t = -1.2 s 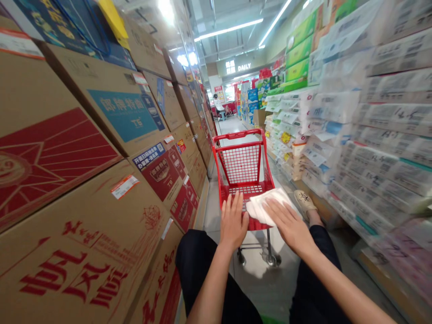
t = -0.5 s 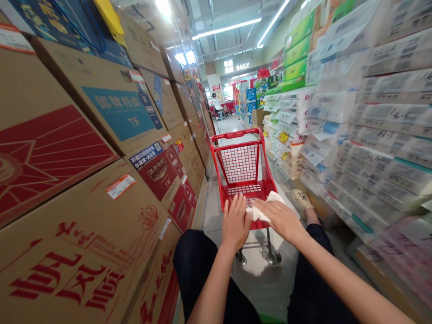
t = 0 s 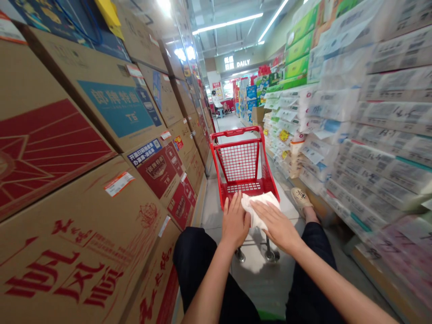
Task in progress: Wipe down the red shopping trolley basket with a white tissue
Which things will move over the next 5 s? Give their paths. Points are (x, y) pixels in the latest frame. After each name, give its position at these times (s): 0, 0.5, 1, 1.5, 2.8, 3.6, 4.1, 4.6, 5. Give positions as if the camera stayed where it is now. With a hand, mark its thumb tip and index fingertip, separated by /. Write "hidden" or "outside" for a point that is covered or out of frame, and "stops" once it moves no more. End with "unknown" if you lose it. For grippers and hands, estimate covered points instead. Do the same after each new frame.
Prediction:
red shopping trolley: (243, 178) (245, 181) (245, 182) (247, 183) (247, 183) (246, 182) (246, 182) (250, 181) (254, 179)
white tissue: (260, 208) (272, 204) (260, 213) (267, 204) (265, 205) (262, 203) (263, 208) (259, 191) (262, 192)
left hand: (247, 212)/(247, 196) (247, 213)/(246, 197) (236, 210)/(237, 196) (246, 213)/(246, 194) (245, 213)/(241, 191) (241, 212)/(239, 191) (242, 207)/(239, 189) (231, 202)/(226, 187) (262, 213)/(247, 192)
right hand: (265, 222)/(254, 205) (271, 217)/(266, 200) (261, 227)/(254, 208) (275, 217)/(266, 199) (271, 221)/(261, 202) (270, 218)/(258, 202) (266, 221)/(257, 206) (264, 202)/(254, 189) (267, 208)/(258, 191)

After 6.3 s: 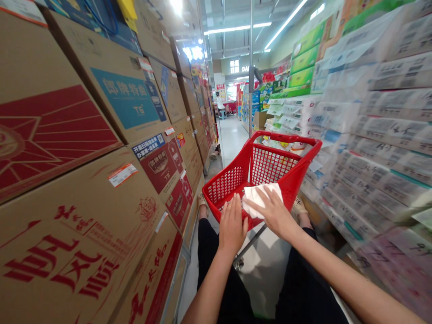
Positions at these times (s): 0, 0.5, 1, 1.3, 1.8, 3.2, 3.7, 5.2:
red shopping trolley: (257, 180) (257, 180) (257, 181) (257, 181) (255, 184) (257, 188) (258, 189) (262, 186)
white tissue: (261, 199) (260, 202) (278, 186) (297, 169) (274, 184) (299, 175) (299, 181) (289, 184)
left hand: (244, 218)/(241, 197) (244, 219)/(243, 198) (246, 218)/(245, 198) (245, 219)/(246, 199) (279, 207)/(277, 181) (271, 210)/(274, 188) (273, 210)/(274, 187) (255, 216)/(254, 198)
right hand: (270, 210)/(250, 197) (264, 214)/(249, 199) (285, 198)/(268, 183) (301, 183)/(284, 168) (278, 203)/(263, 190) (313, 186)/(293, 172) (309, 197)/(288, 177) (294, 200)/(280, 181)

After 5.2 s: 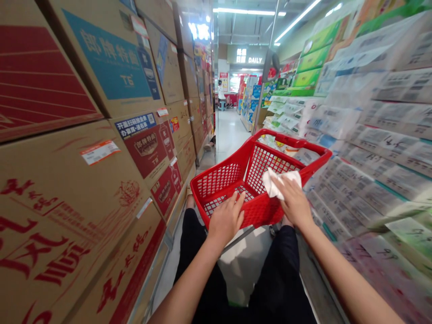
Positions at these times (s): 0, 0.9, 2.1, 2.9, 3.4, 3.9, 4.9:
white tissue: (280, 184) (257, 203) (260, 192) (265, 188) (265, 189) (265, 189) (276, 182)
left hand: (242, 212)/(244, 194) (242, 213)/(242, 189) (239, 208)/(240, 189) (239, 206)/(236, 182) stops
right hand: (283, 200)/(272, 180) (263, 217)/(248, 198) (265, 208)/(253, 188) (264, 203)/(253, 184) (264, 203)/(253, 186) (264, 203)/(253, 185) (277, 196)/(266, 179)

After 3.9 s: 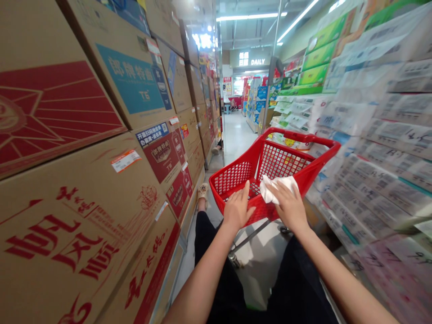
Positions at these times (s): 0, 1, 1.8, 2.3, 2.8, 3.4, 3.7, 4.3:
white tissue: (277, 189) (289, 182) (266, 203) (269, 200) (267, 196) (264, 198) (264, 201) (260, 206)
left hand: (253, 206)/(248, 182) (255, 207)/(251, 183) (255, 210)/(251, 182) (258, 210)/(252, 183) (258, 210)/(252, 183) (250, 210)/(246, 185) (248, 211)/(244, 185) (246, 214)/(245, 187)
right hand: (277, 203)/(265, 186) (290, 196)/(278, 179) (269, 215)/(256, 195) (268, 213)/(261, 189) (272, 210)/(259, 192) (271, 211)/(256, 195) (265, 214)/(251, 197) (261, 223)/(245, 205)

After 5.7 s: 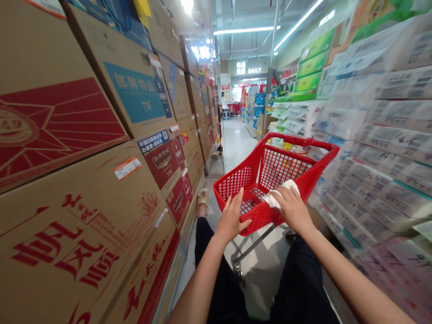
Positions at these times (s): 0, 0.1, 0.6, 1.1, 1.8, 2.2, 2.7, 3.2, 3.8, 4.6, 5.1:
red shopping trolley: (269, 183) (268, 182) (265, 187) (265, 188) (264, 187) (266, 189) stops
white tissue: (280, 193) (279, 195) (254, 204) (270, 195) (287, 189) (280, 195) (303, 184) (309, 181) (304, 185) (281, 196) (292, 192)
left hand: (248, 218)/(242, 189) (244, 217)/(239, 188) (232, 212)/(230, 190) (231, 212)/(227, 189) (254, 209)/(252, 185) (261, 208)/(263, 183) (263, 208)/(264, 186) (263, 208)/(264, 186) (264, 208)/(264, 188) (264, 211)/(265, 188) (265, 212)/(267, 188)
right hand: (281, 205)/(269, 193) (278, 205)/(268, 193) (251, 214)/(241, 198) (269, 211)/(257, 191) (280, 199)/(271, 187) (287, 209)/(271, 191) (303, 200)/(291, 182) (306, 196)/(296, 177) (298, 201)/(288, 183) (280, 210)/(267, 192) (297, 203)/(283, 185)

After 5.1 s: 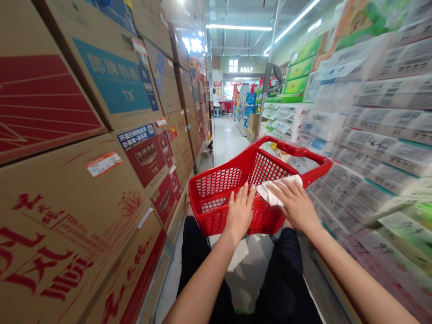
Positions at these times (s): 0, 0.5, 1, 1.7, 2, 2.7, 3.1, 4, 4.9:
white tissue: (279, 190) (282, 188) (280, 189) (289, 184) (270, 196) (285, 186) (270, 194) (269, 197) (279, 190)
left hand: (253, 210)/(255, 187) (252, 210)/(255, 188) (252, 210)/(255, 188) (253, 209)/(255, 187) (251, 210)/(253, 188) (252, 209)/(255, 187) (253, 211)/(253, 187) (254, 211)/(255, 187) (236, 214)/(234, 196)
right hand: (283, 201)/(270, 184) (285, 196)/(274, 183) (284, 199)/(271, 184) (289, 197)/(277, 180) (275, 210)/(261, 191) (287, 202)/(275, 183) (276, 208)/(262, 189) (268, 211)/(258, 192) (274, 203)/(266, 185)

